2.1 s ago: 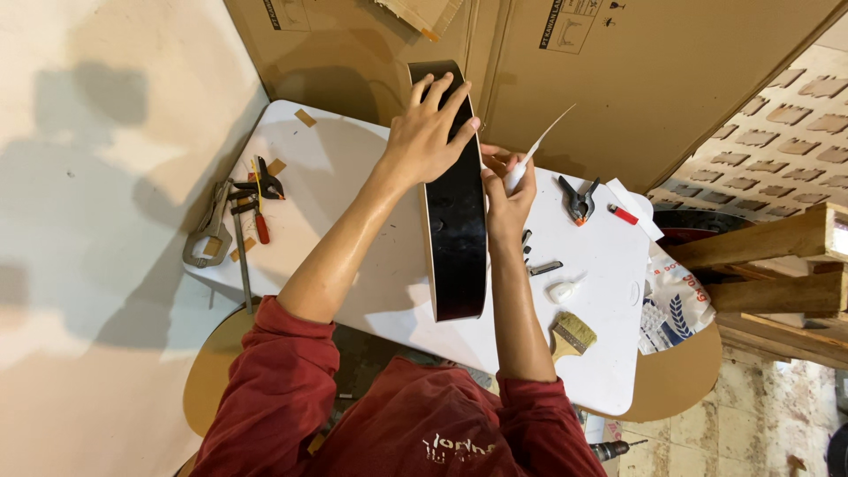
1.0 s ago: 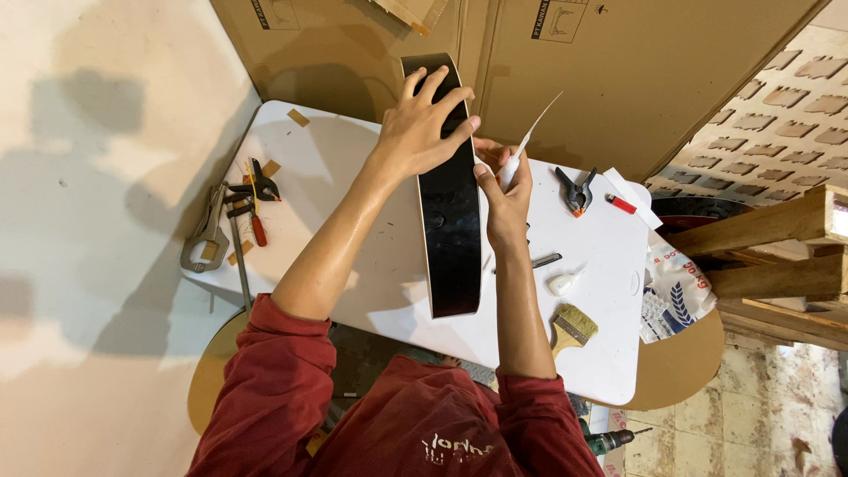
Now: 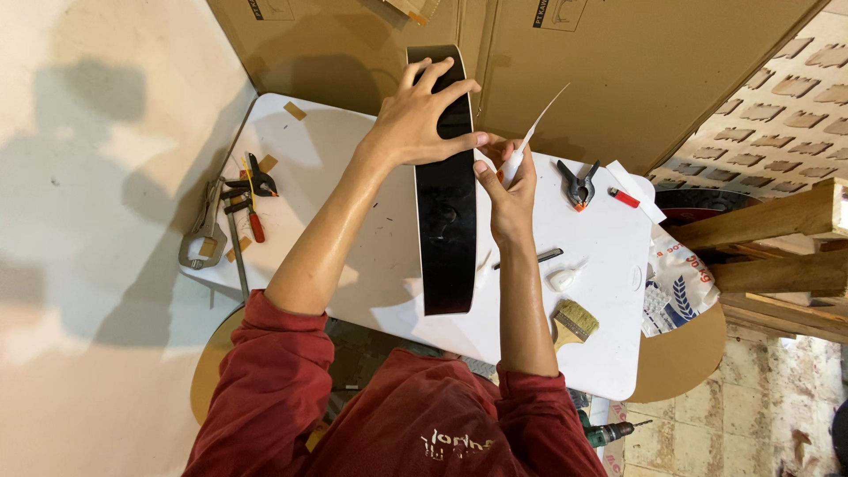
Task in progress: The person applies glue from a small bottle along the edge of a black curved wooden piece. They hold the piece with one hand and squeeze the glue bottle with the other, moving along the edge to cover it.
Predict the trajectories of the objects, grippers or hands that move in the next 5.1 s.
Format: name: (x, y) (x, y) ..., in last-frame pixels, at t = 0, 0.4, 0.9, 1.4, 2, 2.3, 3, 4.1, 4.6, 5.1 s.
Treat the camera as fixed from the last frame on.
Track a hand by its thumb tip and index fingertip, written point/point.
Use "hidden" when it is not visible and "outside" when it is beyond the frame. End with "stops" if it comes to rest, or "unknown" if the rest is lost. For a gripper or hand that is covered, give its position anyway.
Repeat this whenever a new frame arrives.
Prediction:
small white glue bottle with long nozzle: (513, 164) (521, 171) (505, 166) (501, 164) (500, 156) (498, 155) (499, 156) (503, 143) (506, 142) (508, 133)
left hand: (486, 140)/(476, 91) (496, 141)/(478, 68) (478, 129)/(477, 76) (478, 126)/(476, 87) (479, 126)/(474, 89) (477, 126)/(472, 88) (469, 107)/(470, 91) (466, 102)/(473, 76) (469, 104)/(466, 64) (465, 92)/(471, 60)
right hand: (476, 162)/(503, 159) (489, 159)/(508, 168) (476, 156)/(496, 164) (473, 153)/(491, 160) (469, 155)/(494, 151) (467, 154)/(490, 148) (466, 157)/(492, 146) (467, 145)/(495, 136) (469, 143)/(499, 134) (473, 137)/(497, 127)

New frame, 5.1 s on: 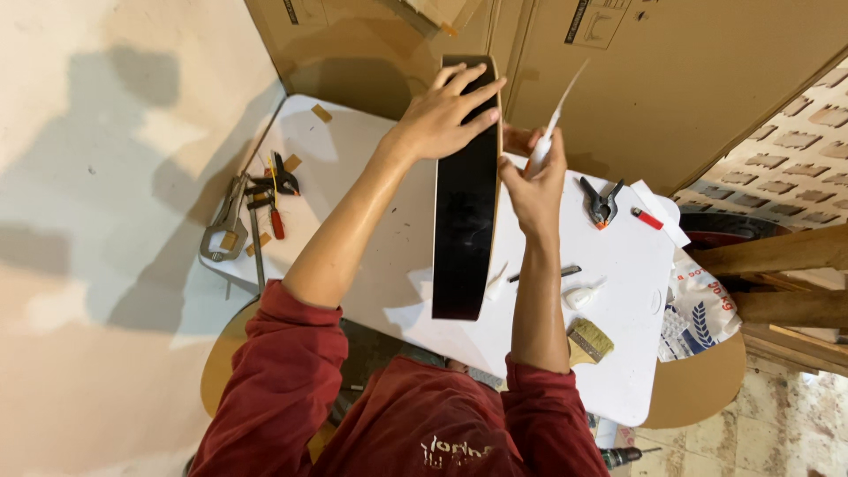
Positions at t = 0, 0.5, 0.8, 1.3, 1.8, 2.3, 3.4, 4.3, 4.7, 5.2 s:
black curved wooden guitar body: (466, 191) (454, 192) (454, 190) (459, 191) (474, 195) (468, 198) (465, 195) (462, 190) (461, 188) (447, 185)
small white glue bottle with long nozzle: (538, 155) (526, 161) (525, 160) (528, 166) (541, 180) (532, 178) (530, 170) (526, 161) (523, 156) (510, 152)
left hand: (497, 112)/(504, 79) (481, 113)/(493, 83) (481, 114)/(491, 84) (492, 117)/(500, 85) (508, 124)/(516, 88) (497, 121)/(504, 87) (503, 122)/(503, 101) (497, 117)/(499, 96) (496, 115)/(499, 97) (483, 113)/(487, 95)
right hand: (501, 157)/(527, 149) (485, 160)/(514, 155) (488, 160)/(514, 155) (492, 164)/(519, 162) (512, 169)/(530, 179) (502, 170)/(519, 174) (498, 164)/(516, 161) (492, 159)/(517, 155) (491, 156)/(515, 151) (477, 150)/(502, 146)

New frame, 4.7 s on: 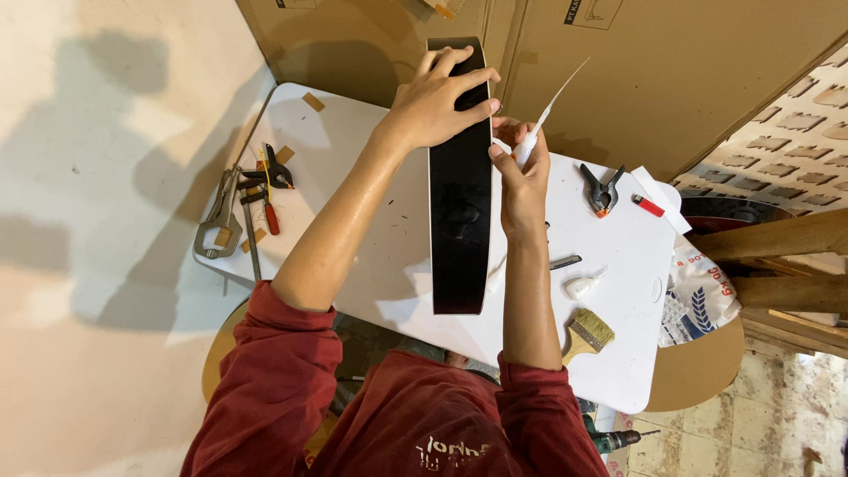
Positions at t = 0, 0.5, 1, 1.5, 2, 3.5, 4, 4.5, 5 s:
small white glue bottle with long nozzle: (525, 147) (511, 143) (524, 141) (520, 142) (537, 153) (535, 143) (648, 164) (616, 165) (605, 163)
right hand: (491, 148)/(516, 142) (476, 142)/(502, 137) (488, 143)/(514, 134) (487, 141)/(511, 138) (537, 154)/(529, 144) (515, 163)/(526, 150) (640, 172)/(632, 154) (609, 167)/(603, 155) (597, 165)/(589, 153)

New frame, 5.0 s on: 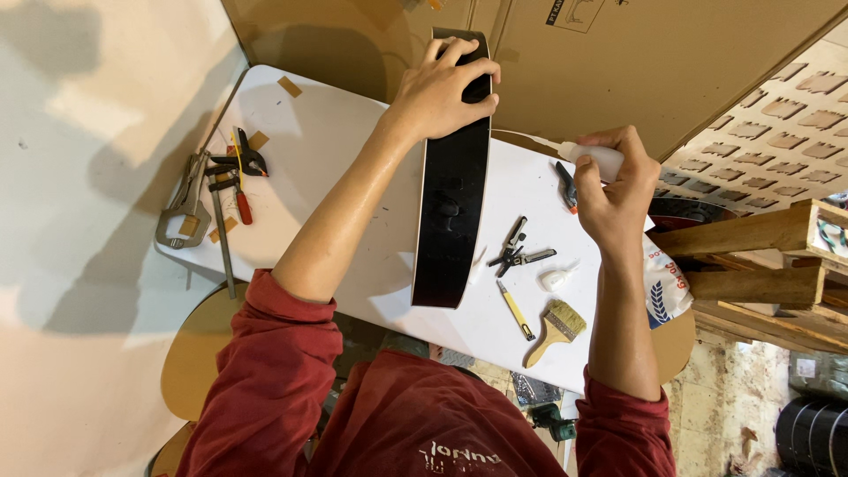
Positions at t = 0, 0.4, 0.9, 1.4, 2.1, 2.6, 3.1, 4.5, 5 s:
small white glue bottle with long nozzle: (596, 159) (596, 160) (591, 162) (584, 162) (585, 160) (592, 162) (667, 165) (565, 185) (570, 182)
right hand: (589, 160)/(582, 149) (589, 163)/(582, 150) (584, 162)/(580, 150) (576, 164)/(570, 151) (578, 163)/(572, 151) (584, 165)/(579, 150) (660, 167)/(660, 154) (553, 185)/(556, 171) (558, 183)/(560, 168)

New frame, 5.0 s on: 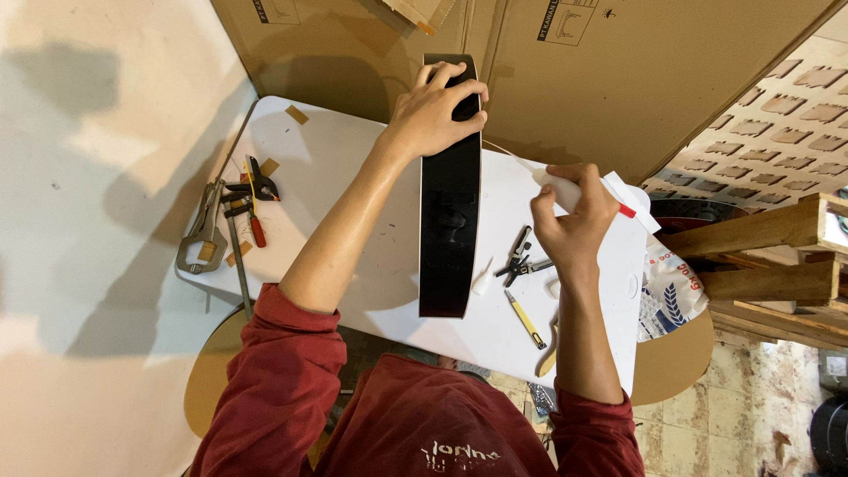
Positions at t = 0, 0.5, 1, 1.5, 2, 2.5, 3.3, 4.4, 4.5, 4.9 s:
small white glue bottle with long nozzle: (562, 189) (581, 190) (525, 161) (513, 146) (517, 152) (514, 183) (463, 323) (523, 209) (538, 150) (495, 68)
left hand: (484, 117)/(483, 105) (481, 114)/(482, 106) (483, 115)/(483, 107) (474, 125)/(482, 117) (468, 103)/(481, 114) (506, 81)/(493, 75) (475, 112)/(473, 89) (475, 155)/(467, 129) (476, 155)/(471, 121) (475, 163)/(467, 129)
right hand: (550, 191)/(551, 177) (580, 182)/(593, 181) (523, 162)/(525, 141) (497, 151)/(503, 147) (501, 158)/(505, 153) (485, 189)/(504, 181) (467, 302)/(464, 311) (513, 199)/(510, 203) (522, 140)/(523, 147) (478, 70)/(482, 73)

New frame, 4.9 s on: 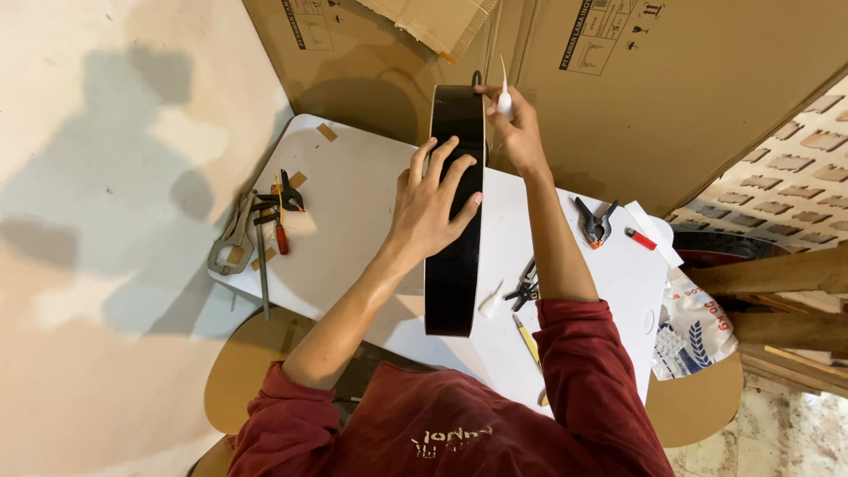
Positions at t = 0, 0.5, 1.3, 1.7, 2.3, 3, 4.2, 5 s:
small white glue bottle with long nozzle: (504, 105) (511, 110) (516, 127) (505, 128) (512, 129) (511, 138) (511, 157) (597, 210)
left hand: (476, 195)/(470, 163) (486, 195)/(479, 154) (480, 188)/(480, 129) (476, 185)/(482, 126) (481, 191)/(491, 130) (481, 181)/(500, 131) (475, 154)/(493, 146) (472, 142)/(494, 147)
right hand: (487, 106)/(491, 108) (495, 113)/(486, 92) (492, 134)/(503, 125) (484, 130)/(493, 126) (491, 133)/(500, 129) (489, 145)/(503, 134) (490, 165)/(501, 162) (592, 214)/(576, 195)

